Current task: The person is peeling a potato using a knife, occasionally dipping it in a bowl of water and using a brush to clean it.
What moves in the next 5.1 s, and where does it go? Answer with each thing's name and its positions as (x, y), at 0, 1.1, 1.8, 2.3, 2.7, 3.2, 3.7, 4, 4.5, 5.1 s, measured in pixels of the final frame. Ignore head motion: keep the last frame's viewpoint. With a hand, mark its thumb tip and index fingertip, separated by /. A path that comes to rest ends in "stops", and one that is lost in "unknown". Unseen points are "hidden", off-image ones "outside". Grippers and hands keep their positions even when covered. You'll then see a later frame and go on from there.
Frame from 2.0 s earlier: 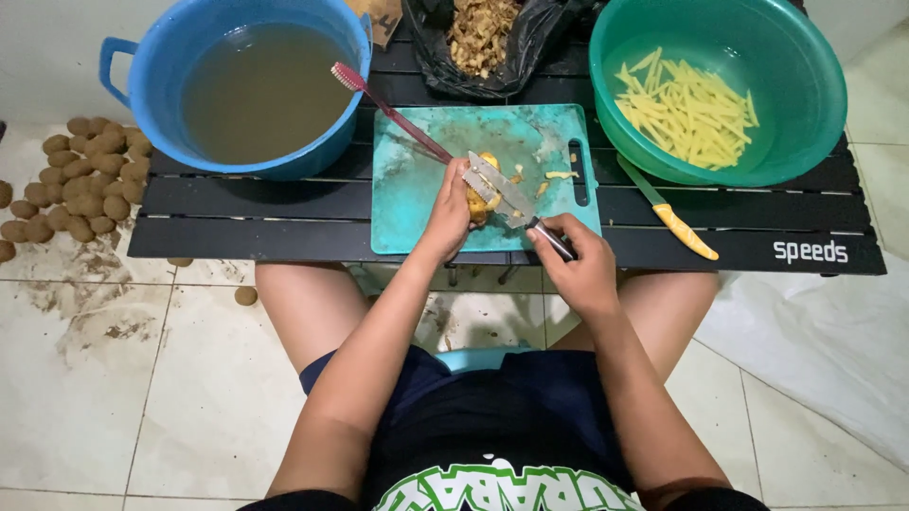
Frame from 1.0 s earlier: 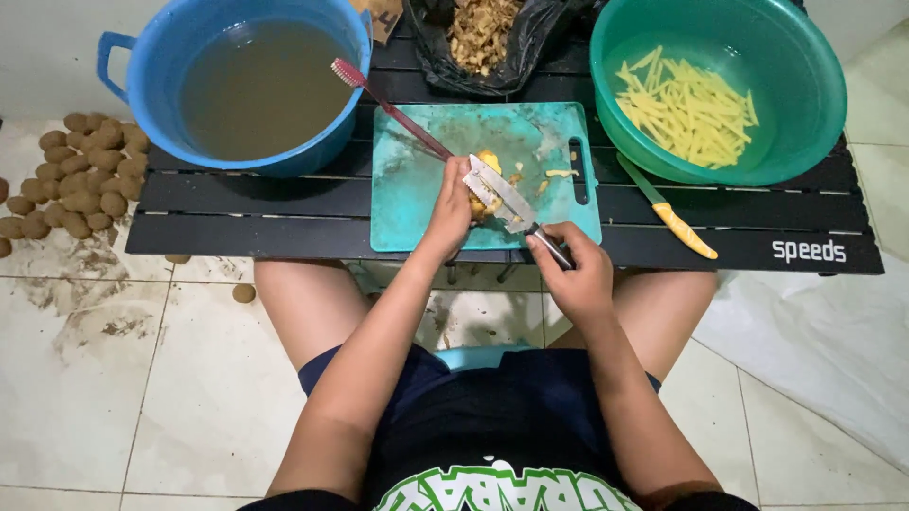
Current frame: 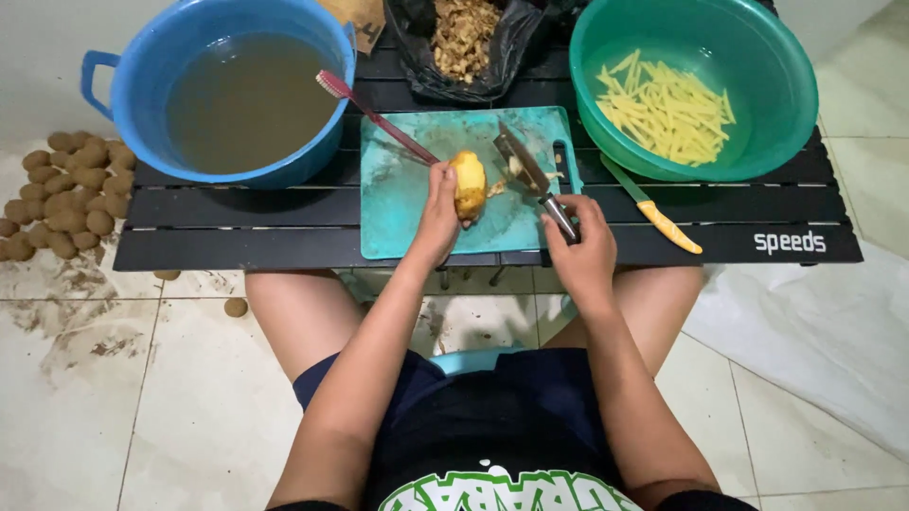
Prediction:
partly peeled potato: (469, 186) (495, 192) (487, 191) (472, 186) (473, 183) (463, 180) (448, 180) (429, 183) stops
wide steel peeler knife with black handle: (534, 177) (527, 191) (529, 196) (519, 204) (553, 196) (529, 200) (526, 216) (509, 222) (529, 220) (568, 192)
left hand: (445, 170)/(460, 168) (510, 200)/(493, 175) (500, 193)/(483, 169) (469, 177)/(465, 163) (451, 170)/(464, 168) (456, 172)/(460, 166) (439, 169)/(449, 162) (415, 164)/(438, 161) stops
right hand: (549, 213)/(557, 201) (543, 237)/(549, 211) (549, 243)/(554, 218) (534, 247)/(545, 226) (564, 237)/(574, 226) (543, 241)/(548, 231) (533, 251)/(541, 246) (525, 251)/(532, 251) (551, 252)/(554, 242) (584, 225)/(590, 214)

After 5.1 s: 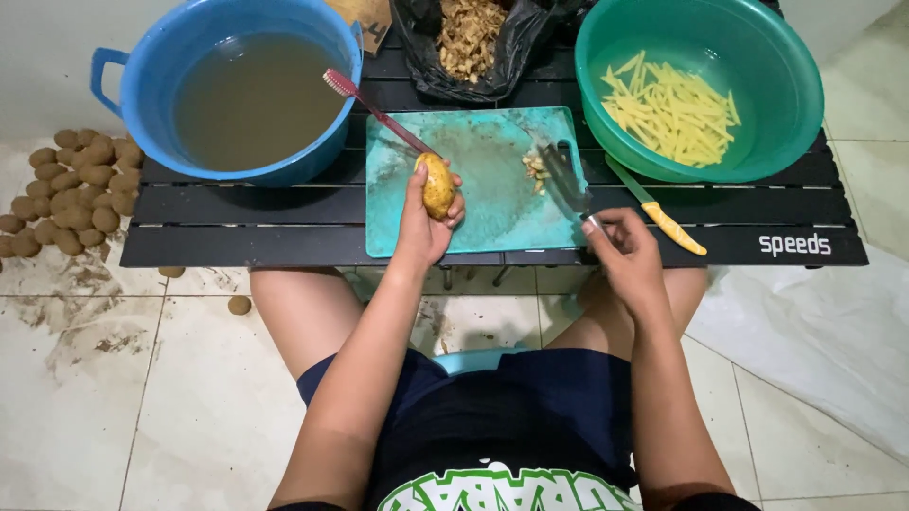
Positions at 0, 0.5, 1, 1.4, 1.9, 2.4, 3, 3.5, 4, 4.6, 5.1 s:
partly peeled potato: (435, 186) (446, 189) (449, 187) (458, 190) (451, 189) (451, 192) (457, 193) (461, 195) (459, 194) (469, 198) (466, 198)
wide steel peeler knife with black handle: (571, 193) (523, 218) (530, 217) (520, 217) (497, 222) (474, 221) (477, 216) (515, 187) (530, 196) (504, 161) (539, 143)
left hand: (422, 164)/(446, 165) (430, 168)/(448, 164) (425, 163)/(466, 169) (438, 166)/(460, 164) (439, 167)/(450, 166) (402, 167)/(452, 168) (417, 163)/(467, 159) (427, 165)/(470, 167) (424, 164)/(464, 173) (441, 172)/(470, 175) (438, 171)/(470, 172)
right hand: (587, 226)/(592, 215) (540, 257)/(546, 244) (536, 259)/(532, 257) (534, 251)/(526, 248) (511, 262)/(522, 251) (493, 256)/(505, 241) (492, 247)/(503, 246) (530, 219)/(535, 226) (523, 227)/(530, 221) (491, 200)/(496, 203) (540, 186)/(548, 176)

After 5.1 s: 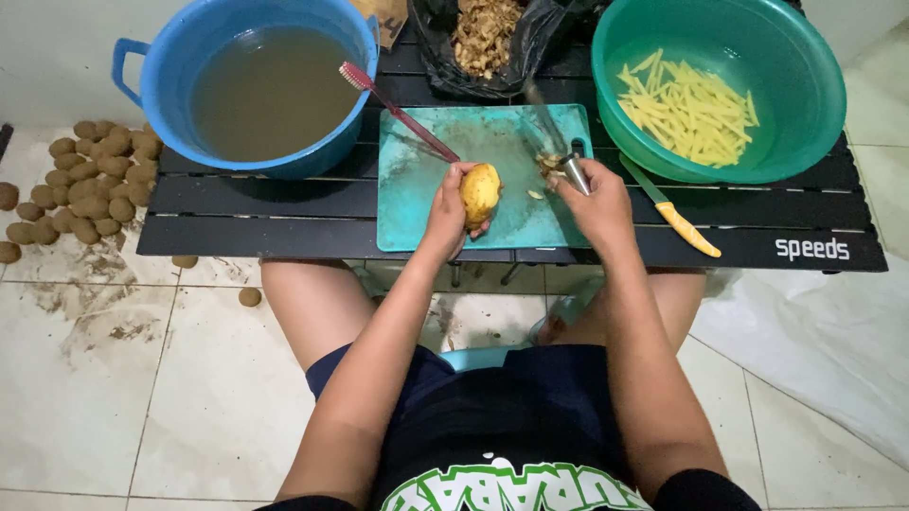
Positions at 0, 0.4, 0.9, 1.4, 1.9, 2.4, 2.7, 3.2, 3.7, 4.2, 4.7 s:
partly peeled potato: (480, 193) (479, 191) (471, 188) (465, 192) (469, 188) stops
wide steel peeler knife with black handle: (555, 139) (558, 142) (522, 186) (503, 202) (540, 189) stops
left hand: (453, 165)/(484, 167) (452, 162)/(485, 166) (444, 158)/(476, 162) (452, 163)/(469, 164) (458, 163)/(473, 163) (478, 177)/(465, 162) (466, 170)/(458, 162) (466, 168)/(459, 163) (460, 165)/(460, 163) stops
right hand: (554, 183)/(563, 173) (565, 195)/(574, 167) (541, 217)/(546, 211) (520, 241)/(531, 227) (550, 226)/(560, 217) (550, 228)/(558, 229) (557, 234)/(557, 236) stops

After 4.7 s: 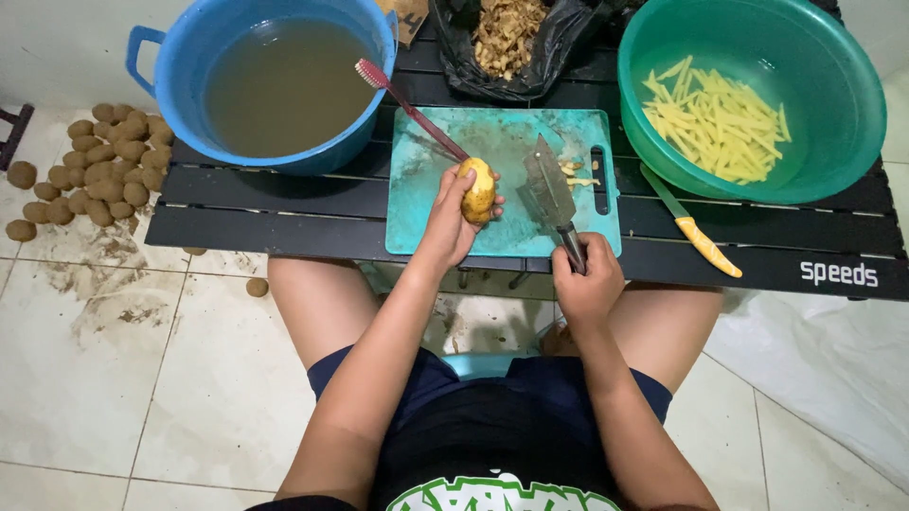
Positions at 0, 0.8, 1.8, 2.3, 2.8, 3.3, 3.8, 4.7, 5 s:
partly peeled potato: (477, 190) (477, 190) (478, 193) (491, 181) (495, 193) (492, 186) (491, 188) (485, 198) (500, 205)
wide steel peeler knife with black handle: (555, 199) (555, 198) (553, 201) (568, 200) (506, 217) (509, 224) (507, 225) (517, 205) (526, 196)
left hand: (473, 172)/(473, 169) (473, 172)/(472, 170) (467, 172)/(470, 167) (467, 152)/(503, 168) (474, 171)/(485, 173) (470, 172)/(487, 171) (465, 174)/(480, 165) (464, 178)/(480, 167) (480, 183)/(494, 173)
right hand: (570, 249)/(569, 251) (571, 248)/(570, 250) (568, 249)/(568, 252) (562, 237)/(576, 231) (520, 264)/(527, 244) (529, 268)/(532, 247) (527, 265)/(532, 250) (527, 239)/(533, 223) (542, 234)/(549, 218)

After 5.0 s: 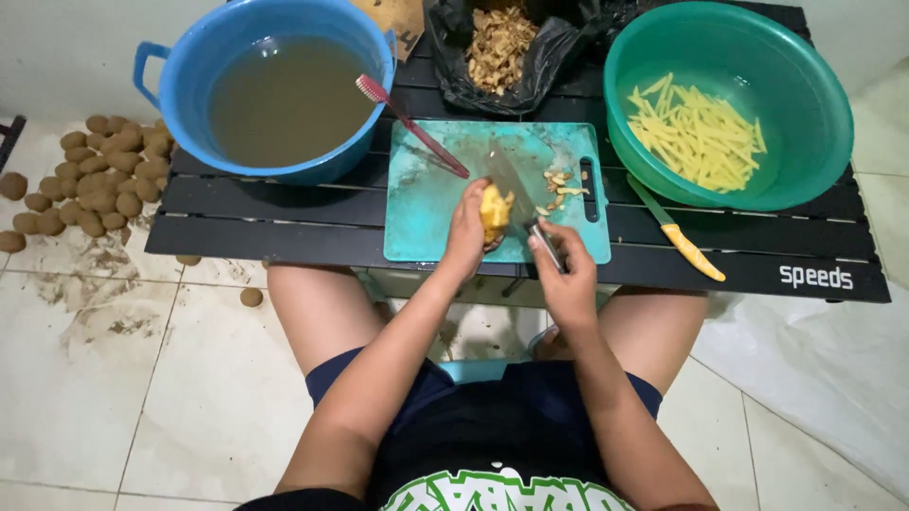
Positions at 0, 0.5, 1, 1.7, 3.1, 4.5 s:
wide steel peeler knife with black handle: (520, 203) (534, 176) (552, 196) (585, 184) (539, 183) (513, 214)
left hand: (475, 191)/(488, 182) (479, 184)/(484, 176) (490, 192)/(485, 180) (478, 190)/(485, 186) (472, 186)/(485, 193) (464, 175)/(485, 185)
right hand: (535, 239)/(542, 224) (553, 210)/(555, 193) (573, 233)/(576, 211) (591, 234)/(601, 212) (560, 215)/(562, 206) (534, 247)/(541, 237)

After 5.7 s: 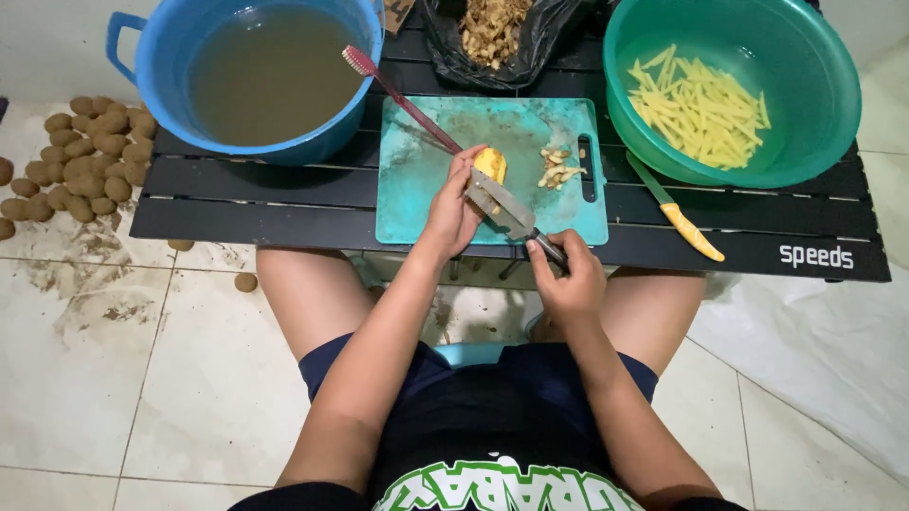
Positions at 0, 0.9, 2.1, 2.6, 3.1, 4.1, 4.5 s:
partly peeled potato: (487, 176) (488, 190) (483, 186) (494, 203) (486, 203) (488, 210) (496, 204)
wide steel peeler knife with black handle: (510, 216) (510, 208) (502, 205) (525, 181) (531, 198) (527, 205) (547, 180)
left hand: (467, 164)/(481, 149) (465, 177)/(479, 174) (461, 166)/(480, 169) (478, 176)/(492, 183) (471, 174)/(481, 181) (476, 182)/(489, 187) (478, 177)/(496, 181)
right hand: (533, 242)/(547, 247) (537, 236)/(547, 247) (525, 234)/(541, 238) (543, 210)/(555, 215) (552, 219)/(563, 228) (551, 235)/(564, 247) (565, 208)/(578, 220)

